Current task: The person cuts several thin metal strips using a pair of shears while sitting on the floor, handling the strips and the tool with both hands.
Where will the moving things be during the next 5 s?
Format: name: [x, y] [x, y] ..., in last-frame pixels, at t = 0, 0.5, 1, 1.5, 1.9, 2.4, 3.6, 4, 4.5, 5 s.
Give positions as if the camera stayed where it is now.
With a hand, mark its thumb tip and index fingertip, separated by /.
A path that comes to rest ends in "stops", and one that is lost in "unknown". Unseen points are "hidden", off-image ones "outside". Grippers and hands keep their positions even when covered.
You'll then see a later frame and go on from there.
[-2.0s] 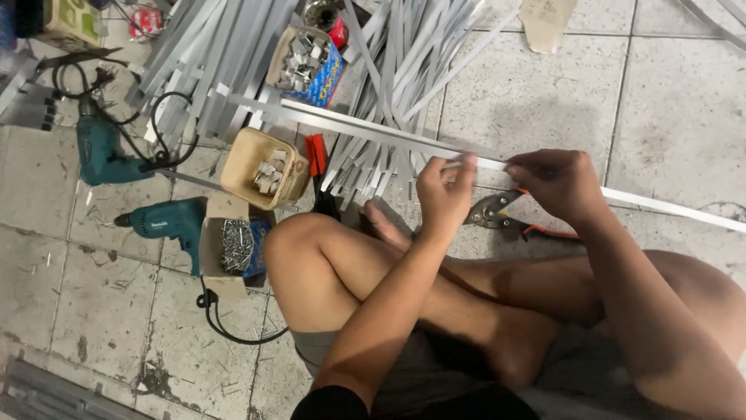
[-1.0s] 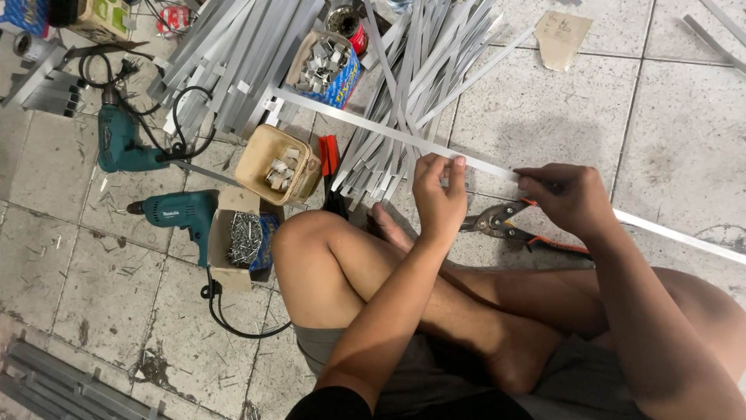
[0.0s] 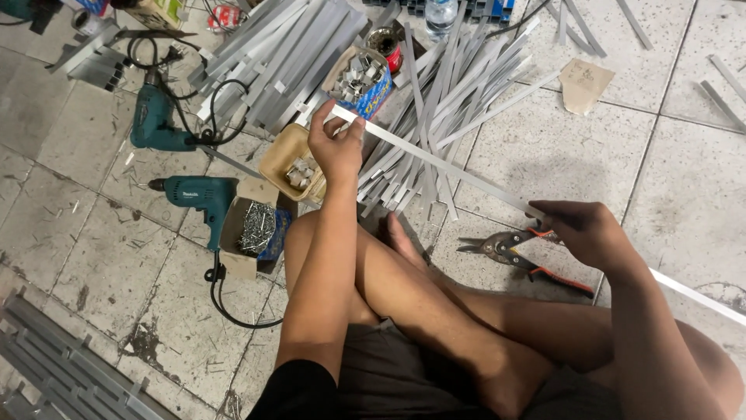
metal shears with orange and black handles: [513, 250] [513, 250] [513, 250] [513, 250] [513, 250] [513, 250] [513, 250] [540, 268] [565, 250] [542, 243]
long thin metal strip: [534, 211] [535, 213] [545, 217] [552, 220] [552, 219] [547, 214] [544, 213] [537, 194] [535, 175] [535, 175]
short thin metal strip: [434, 161] [436, 162] [438, 163] [439, 163] [441, 161] [448, 163] [425, 154] [395, 141] [384, 138] [389, 143]
left hand: [360, 120]/[334, 101] [361, 124]/[336, 103] [361, 123]/[334, 108] [356, 124]/[330, 109] [354, 124]/[330, 111] [362, 126]/[328, 123] [526, 201]/[521, 201] [515, 184]/[512, 187] [509, 168]/[504, 170] [505, 168]/[499, 169]
right hand: [546, 220]/[535, 205] [548, 221]/[535, 207] [550, 221]/[539, 208] [562, 226]/[554, 215] [563, 223]/[554, 212] [567, 223]/[561, 210] [566, 217]/[568, 194] [578, 307]/[559, 239] [524, 287]/[539, 252] [504, 284]/[507, 262]

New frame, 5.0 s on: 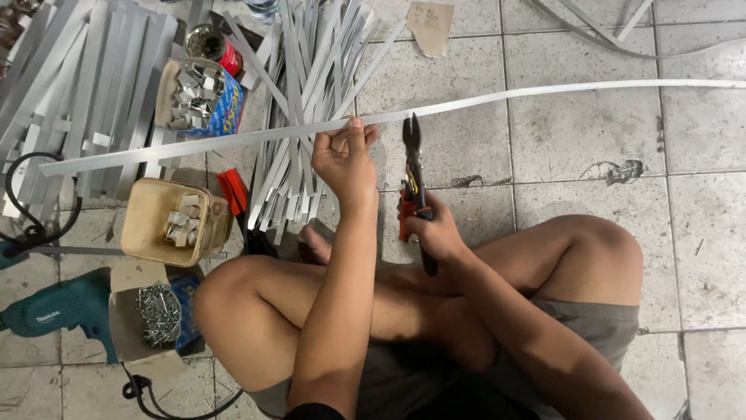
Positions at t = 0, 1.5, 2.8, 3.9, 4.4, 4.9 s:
metal shears with orange and black handles: [414, 181] [433, 186] [440, 197] stops
long thin metal strip: [396, 117] [535, 69] [578, 138] [437, 166] [422, 171] [425, 178]
short thin metal strip: [227, 141] [285, 68] [288, 54] [271, 127] [272, 129] [278, 137]
left hand: [356, 123]/[351, 125] [292, 170]/[288, 174] [409, 174]/[404, 160] [381, 159]/[374, 160] [373, 160]/[363, 158] [206, 109]/[191, 114]
right hand: [403, 230]/[398, 209] [450, 206]/[446, 173] [454, 135]/[457, 134] [434, 166]/[416, 157] [420, 172]/[411, 163] [425, 176]/[409, 164]

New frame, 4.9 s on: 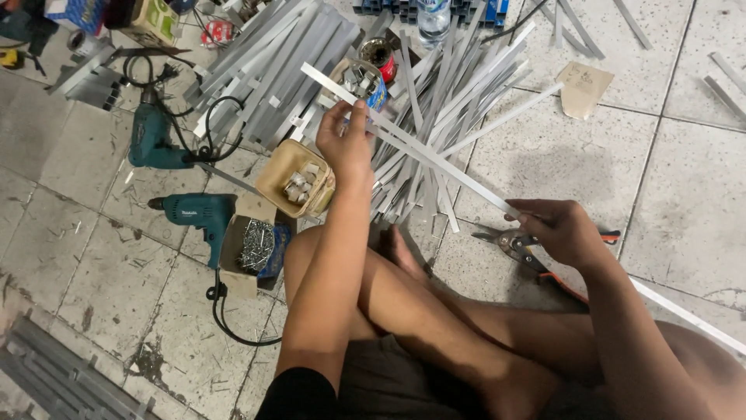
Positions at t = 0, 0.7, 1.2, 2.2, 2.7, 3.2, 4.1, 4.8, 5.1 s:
long thin metal strip: [525, 218] [520, 218] [524, 217] [526, 212] [543, 209] [520, 199] [534, 202] [540, 203] [564, 215]
short thin metal strip: [408, 140] [410, 153] [418, 156] [420, 151] [428, 154] [430, 156] [426, 154] [426, 153] [419, 152]
left hand: [365, 101]/[352, 102] [371, 125]/[305, 93] [367, 122]/[320, 93] [368, 118]/[322, 92] [359, 122]/[315, 99] [365, 122]/[317, 99] [358, 121]/[308, 103] [360, 121]/[304, 110] [421, 156]/[416, 158]
right hand: [523, 219]/[512, 203] [528, 226]/[512, 207] [531, 228]/[510, 204] [534, 222]/[515, 202] [545, 220]/[541, 211] [548, 218]/[542, 210] [542, 215]/[539, 205] stops

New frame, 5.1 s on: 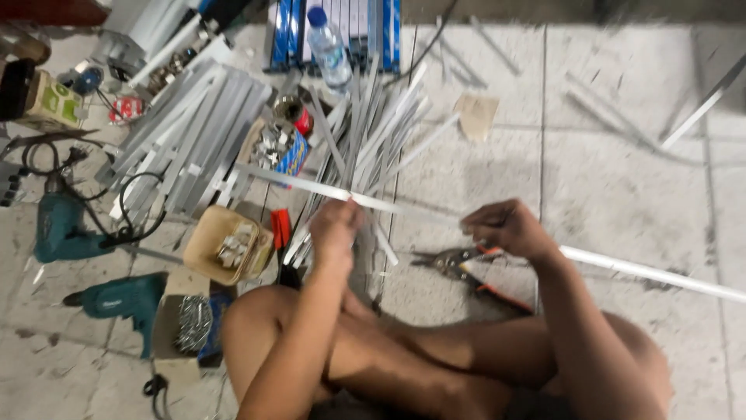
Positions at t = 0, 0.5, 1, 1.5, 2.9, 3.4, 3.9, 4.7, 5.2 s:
metal shears with orange and black handles: [459, 265] [459, 265] [459, 265] [501, 273] [455, 244] [491, 244] [500, 259] stops
long thin metal strip: [490, 229] [502, 256] [534, 241] [500, 193] [466, 184] [611, 160] [611, 160] [602, 193] [518, 220]
short thin metal strip: [350, 196] [332, 224] [351, 203] [327, 165] [309, 186] [331, 125] [395, 155] [458, 90] [392, 166]
left hand: [352, 200]/[348, 203] [430, 245]/[424, 251] [451, 227]/[447, 232] [445, 188]/[439, 188] [430, 186]/[424, 191] [411, 201]/[408, 199] [370, 219]/[369, 217] [450, 228]/[445, 223] [474, 209]/[469, 211]
right hand: [469, 233]/[465, 222] [455, 258]/[452, 247] [532, 337]/[527, 258] [519, 301]/[518, 262] [434, 289]/[439, 280] [508, 282]/[519, 252] [506, 276]/[517, 229] [589, 192]/[587, 188] [506, 219]/[502, 213]

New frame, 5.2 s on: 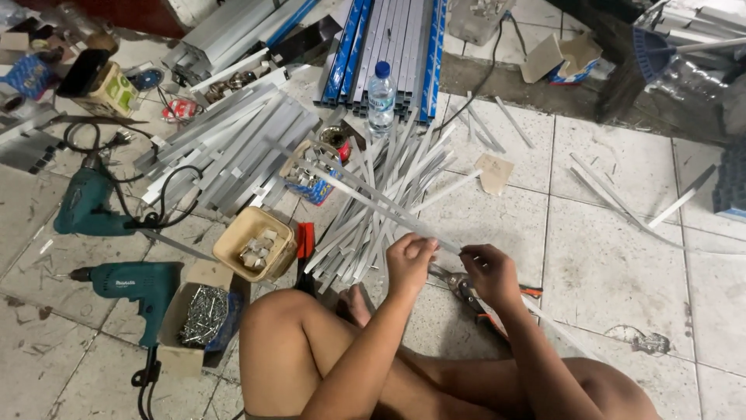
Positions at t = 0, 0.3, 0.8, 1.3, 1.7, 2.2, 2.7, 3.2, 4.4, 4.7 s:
long thin metal strip: [472, 255] [462, 256] [461, 262] [456, 262] [454, 266] [449, 276] [444, 281] [433, 280] [440, 277] [452, 280]
short thin metal strip: [373, 194] [363, 205] [359, 192] [368, 196] [363, 217] [353, 210] [355, 218] [363, 223] [383, 230] [381, 236]
left hand: [437, 241]/[433, 242] [432, 243]/[429, 246] [437, 253]/[434, 256] [428, 242]/[421, 242] [346, 204]/[344, 200] [335, 202]/[322, 185] [327, 204]/[314, 189] [338, 205]/[318, 192] [324, 192]/[310, 173] [317, 202]/[302, 184]
right hand: [464, 256]/[462, 251] [457, 259]/[453, 252] [447, 258]/[445, 249] [448, 263]/[443, 253] [447, 267]/[441, 258] [441, 274]/[437, 265] [450, 281]/[444, 273] [433, 280]/[434, 274] [460, 290]/[455, 282] [459, 286]/[458, 281]

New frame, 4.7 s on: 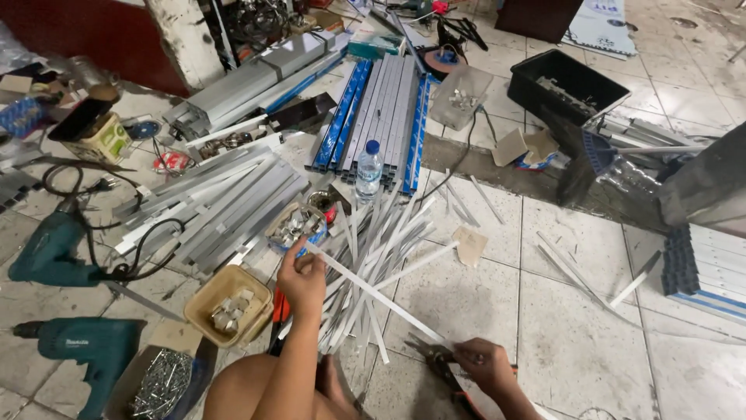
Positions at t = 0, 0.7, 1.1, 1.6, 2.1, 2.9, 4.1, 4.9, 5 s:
long thin metal strip: [455, 349] [453, 343] [469, 340] [482, 335] [484, 337] [466, 328] [454, 325] [404, 298] [402, 296]
short thin metal strip: [379, 297] [382, 298] [387, 298] [384, 295] [381, 291] [371, 283] stops
left hand: [318, 258]/[305, 239] [318, 262]/[305, 246] [311, 264]/[300, 250] [307, 262]/[291, 250] [304, 259]/[289, 246] [299, 250]/[282, 237] [301, 251]/[282, 237] [295, 252]/[275, 242] [298, 249]/[284, 241]
right hand: [455, 355]/[454, 349] [465, 352]/[458, 347] [468, 342]/[466, 345] [468, 331]/[466, 332] [464, 331]/[461, 329] stops

